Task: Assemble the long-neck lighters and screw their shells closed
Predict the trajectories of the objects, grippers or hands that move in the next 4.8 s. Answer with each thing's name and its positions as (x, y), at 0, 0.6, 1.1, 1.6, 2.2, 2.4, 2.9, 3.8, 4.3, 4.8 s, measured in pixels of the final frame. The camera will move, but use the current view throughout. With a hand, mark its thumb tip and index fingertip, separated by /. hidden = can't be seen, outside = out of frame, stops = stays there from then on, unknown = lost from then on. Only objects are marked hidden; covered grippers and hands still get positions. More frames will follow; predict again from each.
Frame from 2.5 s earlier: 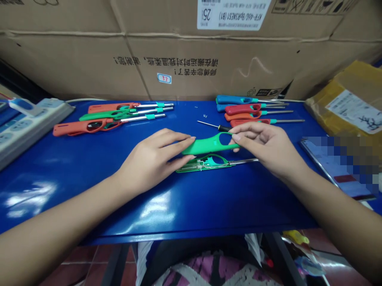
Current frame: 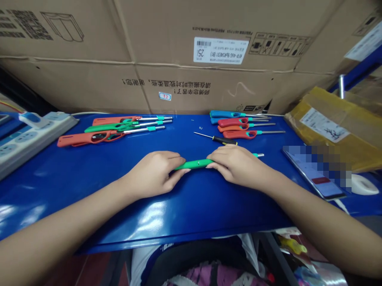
green long-neck lighter: (202, 164) (200, 159) (198, 156) (199, 158) (195, 155) (189, 147) (187, 146) (194, 156) (195, 157) (204, 164)
left hand: (189, 169)/(186, 170) (194, 166)/(197, 155) (186, 161)/(190, 155) (187, 164)/(191, 156) (188, 156)/(188, 155) (181, 148)/(180, 147) (180, 146)/(179, 148) (190, 153)/(185, 165) (190, 155)/(187, 164) (191, 169)/(202, 158)
right hand: (208, 164)/(208, 164) (206, 166)/(199, 154) (210, 163)/(206, 155) (208, 163)/(212, 166) (210, 161)/(214, 160) (220, 153)/(217, 141) (226, 147)/(225, 147) (218, 156)/(213, 156) (218, 158)/(213, 160) (211, 171)/(210, 160)

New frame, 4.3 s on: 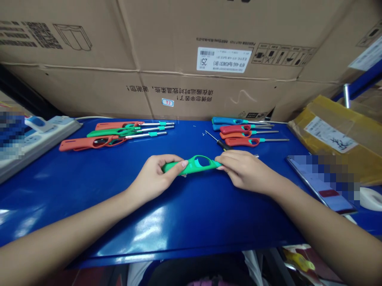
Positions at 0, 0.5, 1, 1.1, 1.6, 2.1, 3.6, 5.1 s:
green long-neck lighter: (196, 165) (205, 172) (204, 173) (204, 173) (215, 175) (218, 181) (215, 180) (215, 180)
black and yellow screwdriver: (221, 144) (221, 144) (222, 146) (223, 146) (241, 130) (236, 136) (227, 151) (214, 164)
small screw: hidden hidden hidden (203, 133) (201, 146) (197, 169) (193, 174) (193, 183)
left hand: (191, 163)/(188, 172) (192, 178)/(203, 166) (185, 177)/(189, 166) (184, 178)/(187, 168) (197, 193)/(196, 175) (204, 196)/(203, 175) (194, 176)/(194, 178) (201, 193)/(204, 178)
right hand: (220, 167)/(215, 168) (212, 180)/(212, 169) (229, 150)/(236, 147) (228, 153)/(235, 151) (242, 131)/(245, 129) (258, 116)/(248, 117) (239, 137)/(241, 139) (226, 157)/(229, 148)

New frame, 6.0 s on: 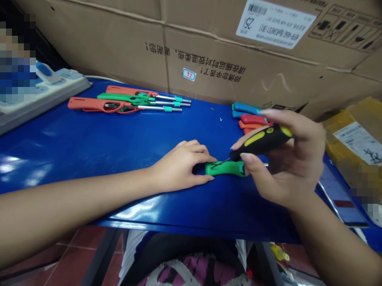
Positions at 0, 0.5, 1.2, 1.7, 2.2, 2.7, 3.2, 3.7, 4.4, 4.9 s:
black and yellow screwdriver: (255, 145) (259, 149) (258, 145) (261, 152) (259, 151) (256, 149) (260, 157) (258, 150) (256, 150) (252, 151)
right hand: (239, 158)/(269, 112) (251, 149)/(263, 120) (247, 151)/(267, 115) (256, 153)/(264, 123) unknown

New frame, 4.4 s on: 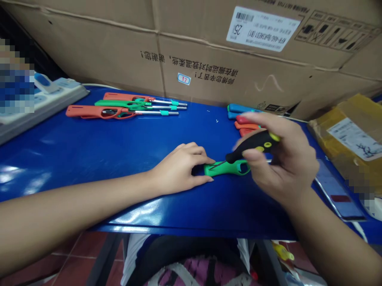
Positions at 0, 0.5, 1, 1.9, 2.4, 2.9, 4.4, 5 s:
green long-neck lighter: (229, 168) (227, 168) (224, 170) (228, 167) (230, 167) (218, 171) (232, 168) (233, 168)
black and yellow screwdriver: (247, 149) (242, 149) (244, 148) (247, 145) (238, 148) (231, 160) (241, 147) (239, 149)
right hand: (235, 154)/(243, 120) (254, 154)/(253, 104) unknown

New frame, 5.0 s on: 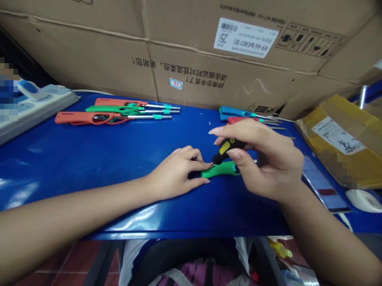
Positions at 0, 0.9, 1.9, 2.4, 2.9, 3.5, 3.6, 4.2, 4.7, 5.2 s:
green long-neck lighter: (225, 168) hidden (253, 131) (249, 128) (251, 127) stops
black and yellow screwdriver: (226, 149) (245, 162) (252, 159) (240, 145) (247, 140) (237, 136) (235, 139) (225, 136) stops
orange long-neck lighter body: (98, 118) (98, 118) (98, 118) (98, 118) (98, 118) (88, 115) (89, 115) (163, 145) (159, 151) (182, 166)
orange lighter shell half: hidden hidden hidden hidden hidden hidden hidden hidden (137, 140) (168, 150)
green long-neck lighter: (120, 110) (120, 110) (120, 110) (120, 110) (120, 110) (120, 110) (120, 110) (170, 119) (153, 118) (147, 116)
metal lighter neck tube: hidden hidden hidden hidden hidden hidden hidden (213, 151) (206, 157) (219, 164)
right hand: (227, 153)/(210, 135) (219, 174)/(212, 132) (254, 123)/(244, 125) (246, 123)/(238, 125) (255, 122)/(247, 124) (234, 138)/(241, 132) (231, 145)/(236, 136) (226, 146)/(220, 144) (220, 162)/(217, 163) (215, 170)/(211, 166)

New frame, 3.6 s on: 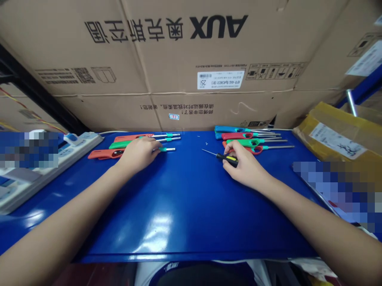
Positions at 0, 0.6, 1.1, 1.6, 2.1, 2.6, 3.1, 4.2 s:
black and yellow screwdriver: (225, 157) (216, 163) stops
orange long-neck lighter body: (111, 154) (162, 171) (160, 176) (180, 187) (191, 193) (191, 193) (191, 193) (203, 184)
orange lighter shell half: hidden hidden (146, 167) (171, 173) (192, 171) (198, 168) (205, 200) (201, 209)
green long-neck lighter: (121, 145) (169, 148) (157, 147) (152, 147) stops
metal lighter neck tube: hidden (197, 173) (196, 177) (205, 183) (247, 212) (247, 212) (247, 212) (222, 179)
clear lighter fuel tank: hidden hidden hidden (166, 186) (177, 189) (177, 189) hidden (189, 179)
left hand: (160, 150)/(162, 150) (171, 173)/(172, 162) (148, 154)/(149, 156) (155, 177)/(168, 171) (181, 170)/(189, 169) (189, 168)/(194, 166) (187, 188)/(195, 187) (193, 182)/(193, 179)
right hand: (224, 162)/(227, 154) (220, 164)/(216, 162) (217, 179)/(215, 181) (212, 188)/(209, 184) (211, 178)/(208, 165) (210, 177)/(214, 164) (224, 196)/(230, 194) (225, 180)/(224, 180)

